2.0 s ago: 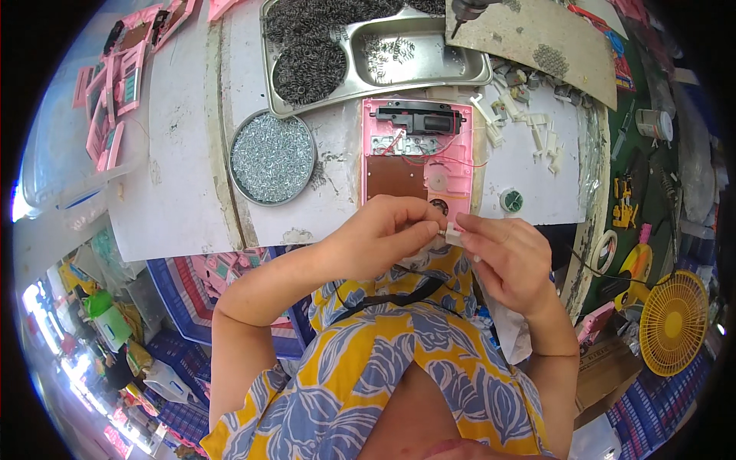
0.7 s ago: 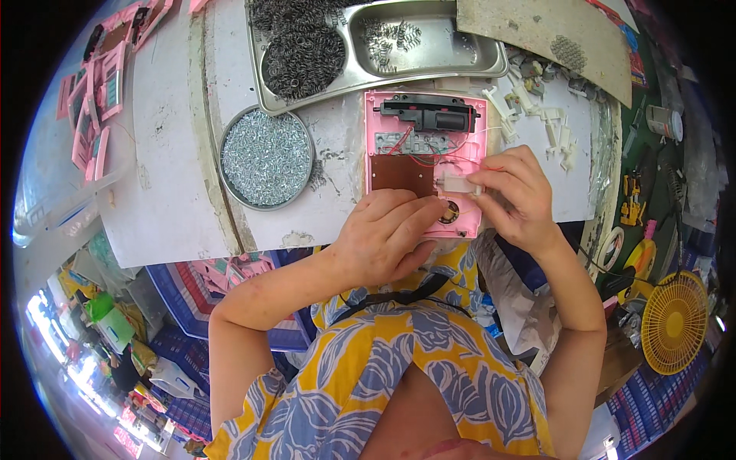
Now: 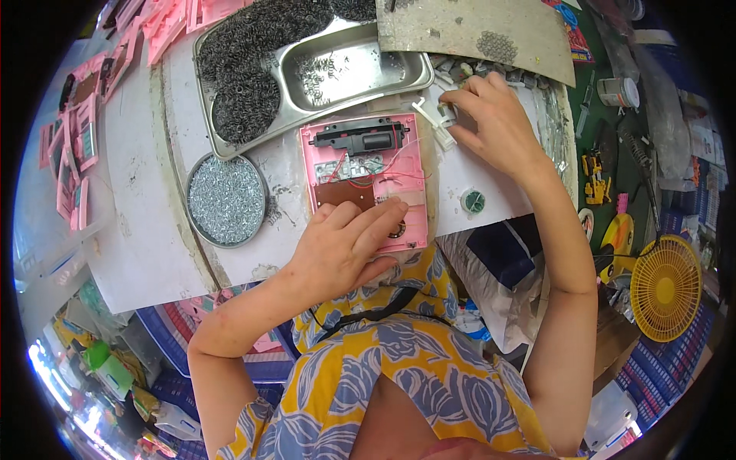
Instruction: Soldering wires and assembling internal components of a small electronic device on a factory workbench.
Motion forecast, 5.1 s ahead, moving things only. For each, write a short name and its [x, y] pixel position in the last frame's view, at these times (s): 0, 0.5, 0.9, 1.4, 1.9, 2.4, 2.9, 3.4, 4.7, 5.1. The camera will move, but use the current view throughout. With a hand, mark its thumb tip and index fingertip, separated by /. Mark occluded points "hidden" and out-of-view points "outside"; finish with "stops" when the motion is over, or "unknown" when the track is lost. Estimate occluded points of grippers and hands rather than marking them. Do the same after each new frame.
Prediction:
small silver motor: hidden [464, 161] [501, 143] [546, 149] [508, 177] [484, 198] [488, 205] [416, 242] [475, 196] [406, 167]
thin red wire: [405, 175] [405, 175] [405, 175] [405, 175] [405, 175] [405, 175] [405, 175] [405, 175] hidden [347, 176]
thin red wire: [338, 168] [338, 168] [338, 168] [338, 168] [338, 168] [338, 168] [338, 168] [338, 168] hidden [359, 149]
left hand: [384, 264]/[399, 205] [457, 175]/[446, 160] [487, 157]/[478, 146] [470, 31]/[471, 26] [500, 28]/[490, 25] [352, 252]/[361, 241] [388, 262]/[393, 236] [400, 262]/[399, 224] [396, 182]/[392, 165] [349, 179]/[346, 173]
right hand: [458, 126]/[450, 99] [457, 195]/[462, 151] [495, 168]/[497, 158] [555, 157]/[549, 138] [501, 186]/[507, 189] [483, 211]/[481, 185] [486, 221]/[492, 191] [421, 260]/[420, 216] [473, 204]/[483, 184] [416, 174]/[418, 154]

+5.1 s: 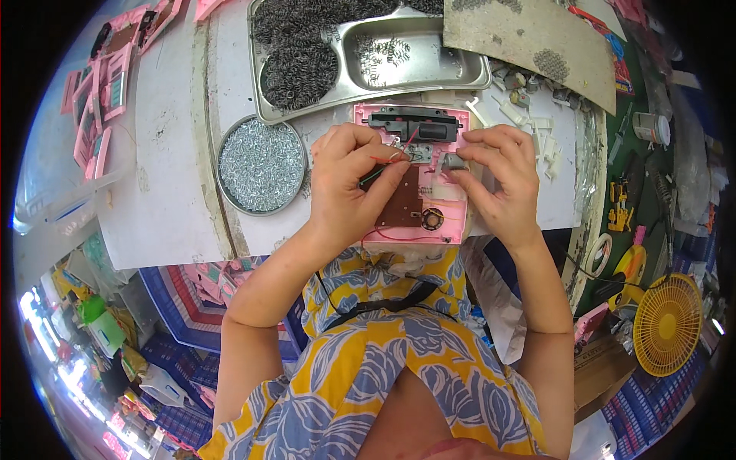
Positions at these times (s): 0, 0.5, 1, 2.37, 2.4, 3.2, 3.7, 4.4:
black soldering iron: [667, 207] [667, 207] [667, 207] hidden hidden [668, 222] [542, 237] [525, 225]
thin red wire: [398, 160] [402, 158] [414, 150] hidden hidden [438, 173] [447, 166] [451, 163]
left hand: [394, 165]/[394, 158] [405, 165]/[402, 156] [402, 161]/[409, 142] [431, 191]/[435, 183] [429, 191]/[430, 185] [431, 174]/[428, 168] [437, 171]/[437, 160] [438, 169]/[439, 162]
right hand: [459, 171]/[466, 152] [463, 171]/[465, 149] [425, 169]/[428, 156] [439, 216]/[443, 199] [437, 217]/[442, 199] [675, 246]/[668, 248] [527, 246]/[544, 235] [498, 229]/[517, 219]

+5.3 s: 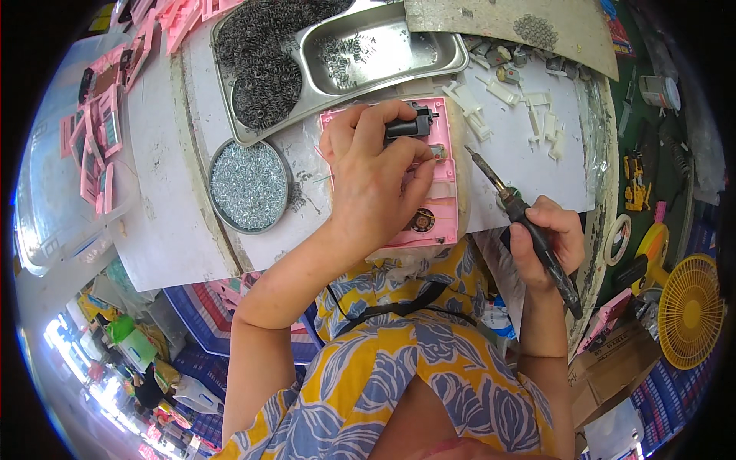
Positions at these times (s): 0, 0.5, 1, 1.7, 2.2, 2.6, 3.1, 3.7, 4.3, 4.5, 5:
black soldering iron: [527, 224] [523, 220] [512, 223] [511, 223] [512, 224] [504, 223] [516, 223] [522, 223] [531, 209] [521, 175] [430, 115]
thin red wire: [430, 161] hidden hidden hidden hidden hidden hidden hidden [420, 172] stops
thin red wire: hidden hidden hidden hidden hidden hidden hidden hidden [365, 153] [394, 154] [396, 149]
left hand: [424, 166]/[423, 157] [426, 161]/[423, 153] [426, 159]/[420, 152] [427, 158]/[421, 154] [427, 159]/[422, 152] [427, 159]/[423, 153] [428, 159]/[425, 150] [427, 170]/[419, 141] [354, 160]/[351, 151] [385, 152]/[386, 151] [387, 151]/[387, 150]
right hand: [509, 222]/[530, 210] [503, 220]/[525, 208] [491, 218]/[511, 207] [489, 218]/[509, 207] [491, 218]/[511, 211] [484, 218]/[502, 208] [496, 216]/[517, 208] [502, 219]/[523, 209] [517, 210]/[539, 197] [486, 203]/[524, 161] [407, 145]/[409, 86]

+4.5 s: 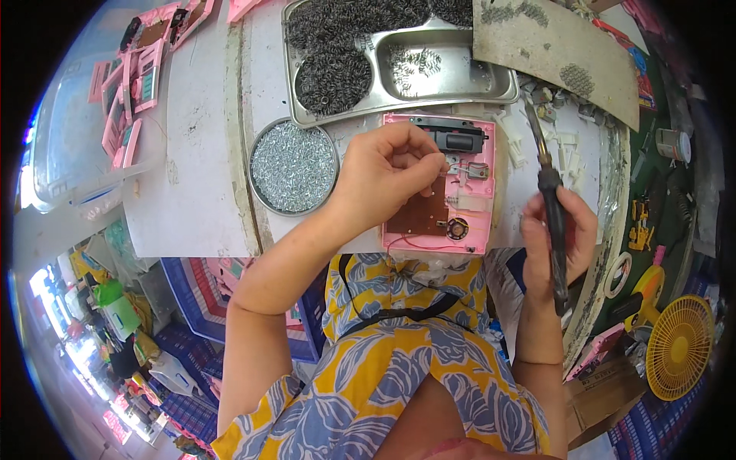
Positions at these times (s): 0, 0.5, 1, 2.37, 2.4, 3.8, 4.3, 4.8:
black soldering iron: [552, 201] [489, 136] [483, 149] [517, 223] [518, 223] [522, 210] [521, 206] [527, 205]
right hand: [519, 221]/[556, 190] [462, 158]/[478, 108] [460, 167]/[475, 126] [508, 222]/[520, 214] [508, 222]/[520, 214] [514, 215]/[523, 198] [511, 214]/[524, 195] [519, 212]/[531, 193]

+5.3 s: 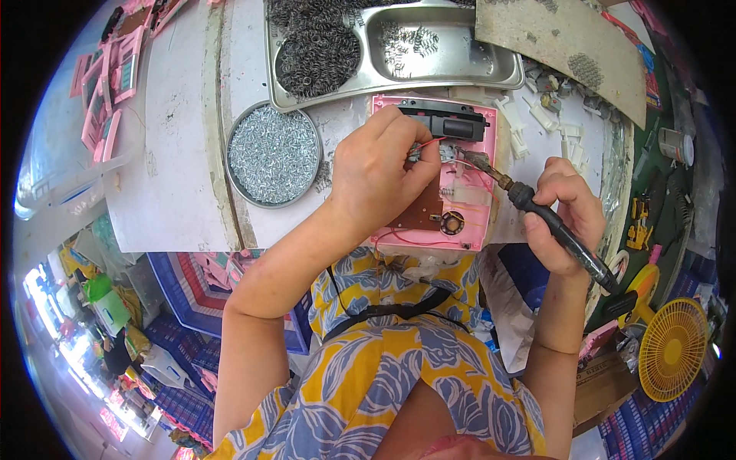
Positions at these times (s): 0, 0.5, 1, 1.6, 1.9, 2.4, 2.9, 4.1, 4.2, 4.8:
black soldering iron: [537, 209] [545, 213] [555, 218] [530, 211] [527, 210] [535, 220] [537, 218] [526, 208] [528, 210] [531, 214]
right hand: [526, 217]/[540, 197] [534, 219]/[549, 201] [544, 225]/[561, 208] [517, 215]/[533, 198] [514, 211]/[530, 197] [523, 224]/[539, 213] [526, 223]/[540, 208] [517, 210]/[532, 198] [519, 212]/[533, 200] [522, 217]/[535, 203]

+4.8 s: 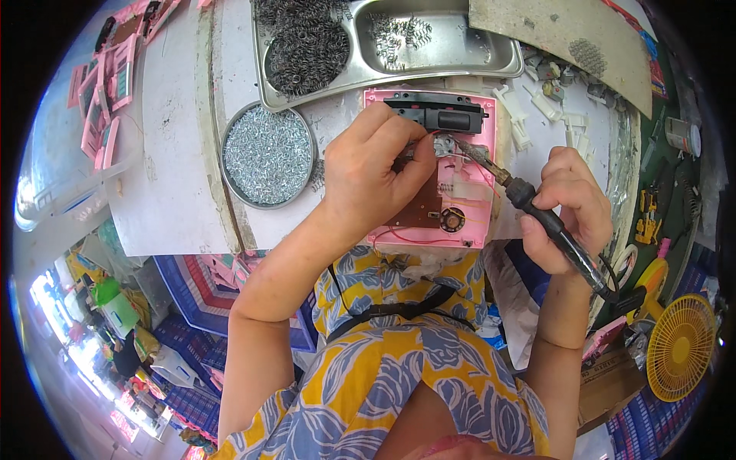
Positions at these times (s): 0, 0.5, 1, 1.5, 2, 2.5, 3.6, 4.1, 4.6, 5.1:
black soldering iron: [535, 209] [543, 213] [589, 212] [587, 219] [563, 225] [555, 224] [554, 222] [543, 232] [580, 223] [577, 223]
thin red wire: [438, 132] [440, 132] [461, 138] [485, 146] stops
left hand: [421, 135]/[420, 138] [422, 136]/[421, 136] [460, 179]/[481, 155] [468, 153]/[471, 134] [462, 157]/[469, 149] stops
right hand: [525, 213]/[539, 198] [531, 218]/[547, 202] [582, 230]/[603, 212] [577, 231]/[597, 213] [553, 234]/[570, 215] [544, 229]/[560, 213] [543, 227]/[560, 211] [533, 230]/[548, 224] [569, 234]/[591, 219] [567, 234]/[588, 216]

